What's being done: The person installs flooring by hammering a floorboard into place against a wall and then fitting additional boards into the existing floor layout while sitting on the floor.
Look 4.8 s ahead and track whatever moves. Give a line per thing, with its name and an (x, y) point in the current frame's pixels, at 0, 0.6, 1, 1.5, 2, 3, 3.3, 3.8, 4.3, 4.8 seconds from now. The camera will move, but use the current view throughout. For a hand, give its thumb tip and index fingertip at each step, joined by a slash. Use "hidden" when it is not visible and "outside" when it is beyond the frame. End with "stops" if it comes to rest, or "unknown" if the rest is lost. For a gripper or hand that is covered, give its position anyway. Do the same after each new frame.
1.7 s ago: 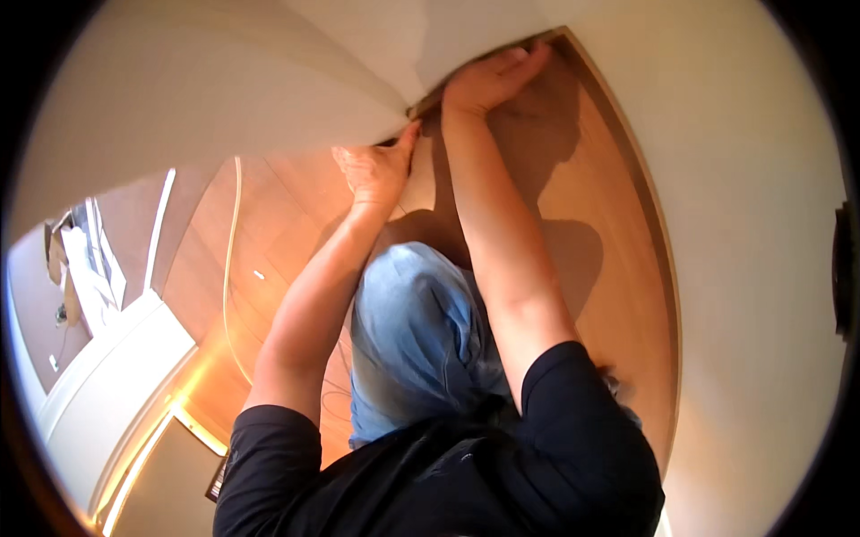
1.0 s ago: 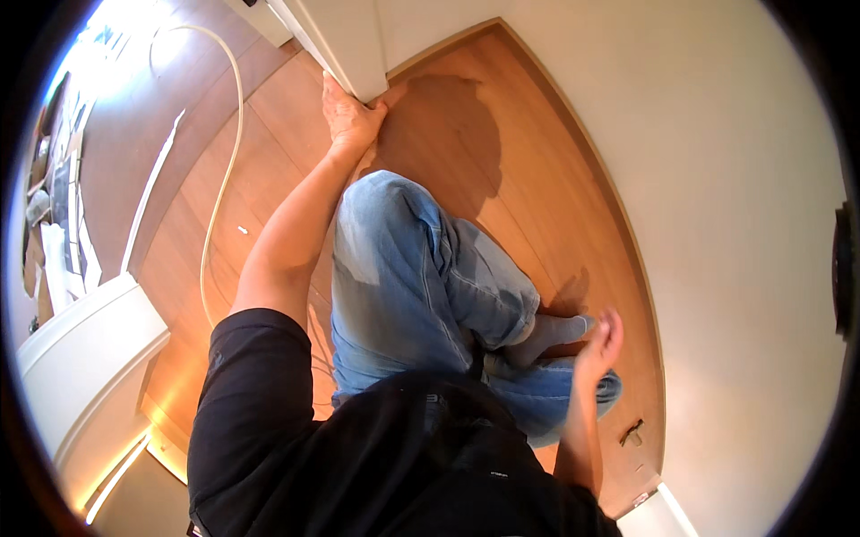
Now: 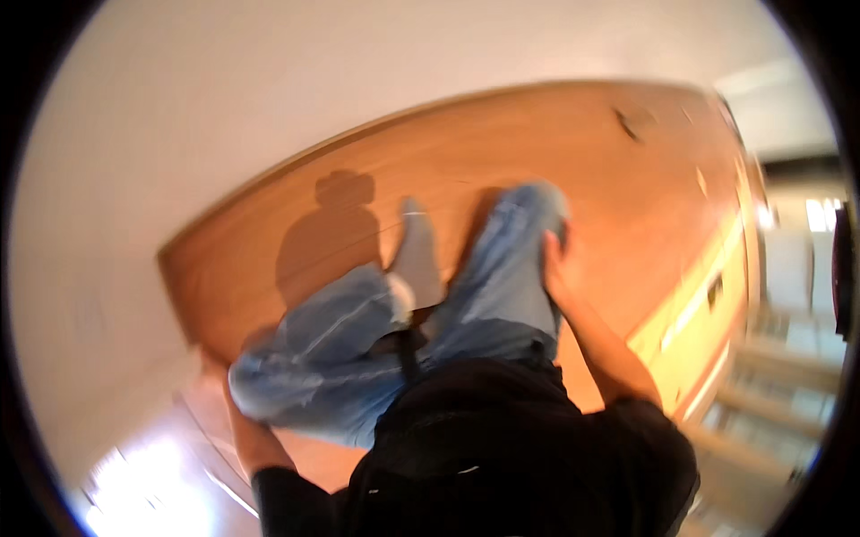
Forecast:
claw hammer with wooden handle: (634, 122) (634, 122) (634, 122) (631, 123) (593, 189) (238, 371) (250, 360) (223, 376) (212, 367) (215, 369)
left hand: (212, 321)/(192, 338) (204, 316)/(182, 323) (193, 409)/(184, 413) (204, 461)/(204, 446) (310, 353)/(271, 327) (304, 390)/(284, 378) (248, 394)/(241, 392) (188, 379)/(184, 386) stops
right hand: (553, 236)/(568, 220) (606, 169)/(617, 166) (617, 123)/(634, 123) (612, 136)/(620, 131) (664, 209)/(653, 182) (211, 281)/(203, 281) (223, 316)/(229, 318) (221, 343)/(227, 347) stops

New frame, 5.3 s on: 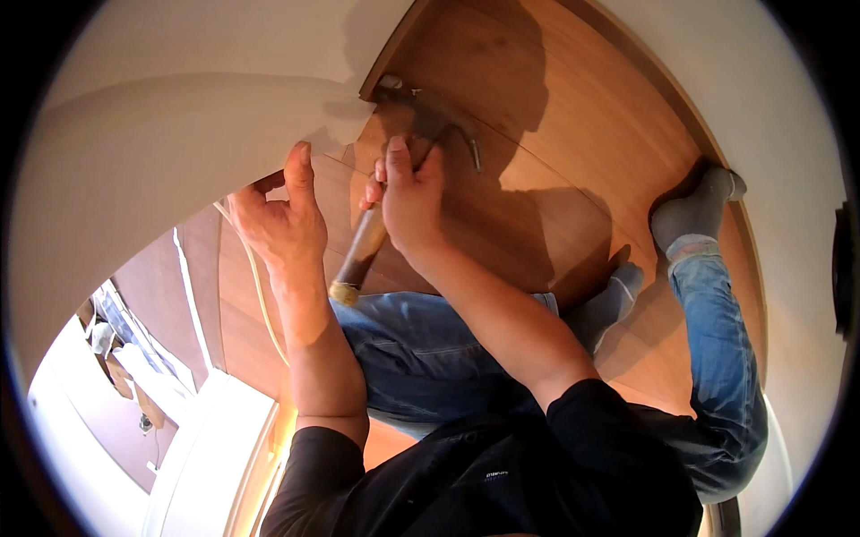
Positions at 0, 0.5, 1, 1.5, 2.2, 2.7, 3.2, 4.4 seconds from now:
claw hammer with wooden handle: (394, 188) (387, 187) (388, 183) (415, 173) (483, 97) (469, 73) (482, 123) (397, 187)
left hand: (296, 144)/(267, 139) (298, 144)/(269, 138) (300, 145)/(271, 141) (306, 146)/(275, 143) (408, 154)/(396, 135) (396, 172)/(389, 151) (402, 170)/(397, 161) (318, 162)/(310, 155)
right hand: (392, 138)/(393, 149) (395, 140)/(395, 151) (407, 134)/(406, 148) (425, 111)/(427, 124) (495, 39)/(494, 52) (489, 19)/(485, 34) (486, 62)/(487, 69) (403, 140)/(406, 142)

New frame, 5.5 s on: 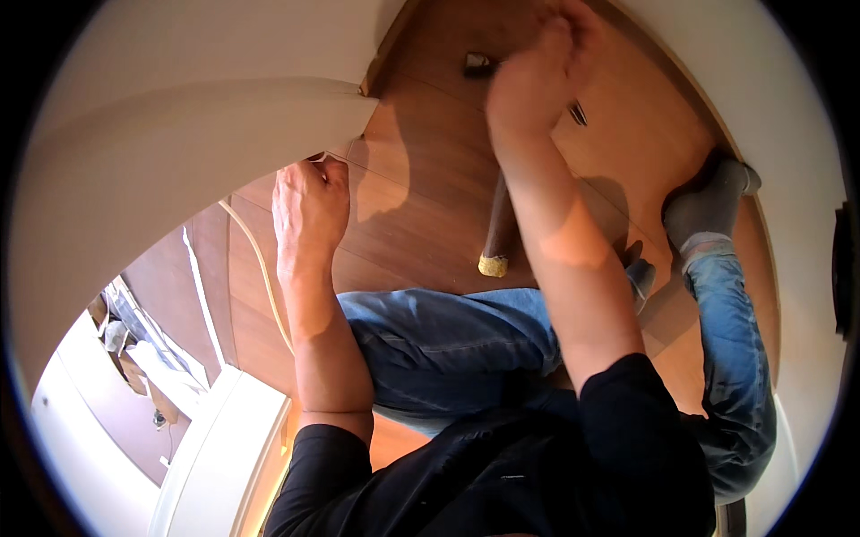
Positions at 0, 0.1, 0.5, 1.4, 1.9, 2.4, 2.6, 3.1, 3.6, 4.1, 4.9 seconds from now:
claw hammer with wooden handle: (508, 181) (508, 181) (508, 181) (508, 181) (508, 181) (508, 181) (508, 181) (513, 160) (675, 171) outside outside
left hand: (329, 155)/(319, 150) (328, 154)/(320, 149) (322, 167)/(319, 158) (329, 164)/(325, 142) (339, 159)/(336, 143) (345, 142)/(335, 136) (365, 150)/(353, 142) (408, 142)/(397, 100) (410, 122)/(403, 107) (413, 148)/(408, 149) (421, 146)/(421, 135)
right hand: (546, 22)/(549, 3) outside (428, 83)/(411, 66) (442, 73)/(394, 59) (502, 2)/outside (537, 140)/(515, 106) (673, 280)/(678, 255) (500, 139)/(548, 111) (647, 94)/(663, 66) unknown

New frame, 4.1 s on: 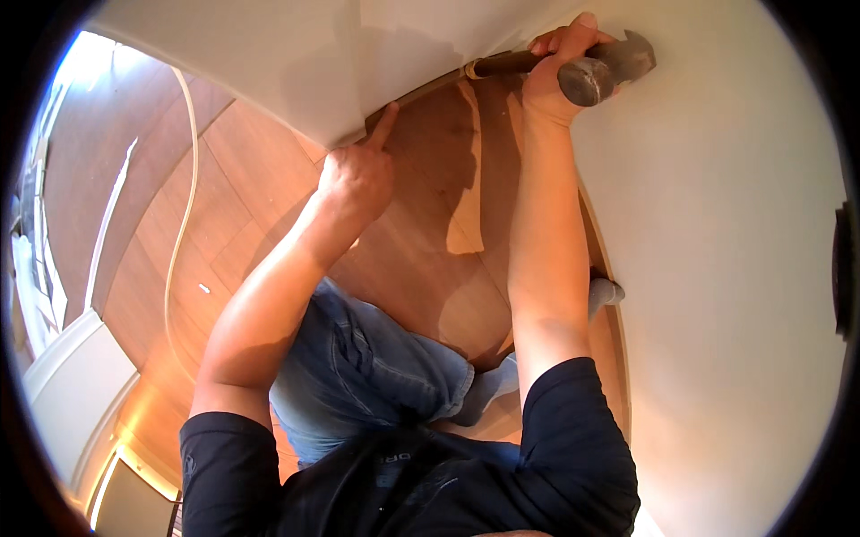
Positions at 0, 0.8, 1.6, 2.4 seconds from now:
claw hammer with wooden handle: (554, 62) (546, 53) (502, 285) (538, 359)
left hand: (370, 178)/(363, 178) (377, 180)/(378, 173) (375, 145)/(368, 139) (276, 99)/(291, 77)
right hand: (584, 21)/(566, 45) (577, 13)/(567, 24) (495, 234)/(515, 235) (574, 360)/(586, 352)

